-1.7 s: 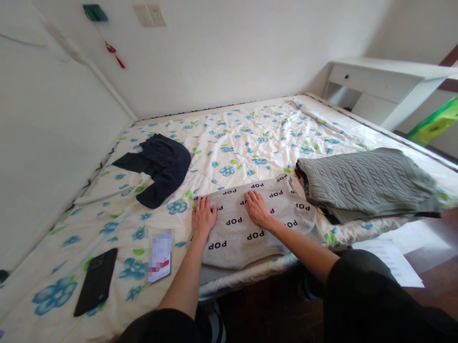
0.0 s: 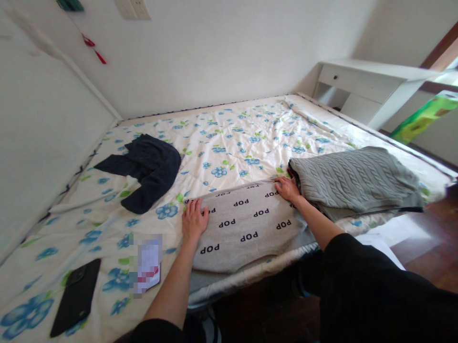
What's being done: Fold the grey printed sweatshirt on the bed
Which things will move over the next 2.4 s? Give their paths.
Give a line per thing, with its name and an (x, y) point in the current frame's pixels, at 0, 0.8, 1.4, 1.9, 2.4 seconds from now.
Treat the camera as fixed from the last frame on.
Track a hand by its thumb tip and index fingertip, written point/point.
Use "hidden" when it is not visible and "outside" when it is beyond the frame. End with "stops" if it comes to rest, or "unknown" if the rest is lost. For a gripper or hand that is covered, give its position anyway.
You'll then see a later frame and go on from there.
left hand: (205, 207)/(202, 198) (205, 208)/(202, 198) (205, 207)/(202, 198) (200, 214)/(194, 204) (193, 247)/(186, 238)
right hand: (277, 184)/(275, 181) (234, 196)/(235, 194) (275, 184)/(274, 181) (282, 200)/(285, 190) (293, 217)/(294, 211)

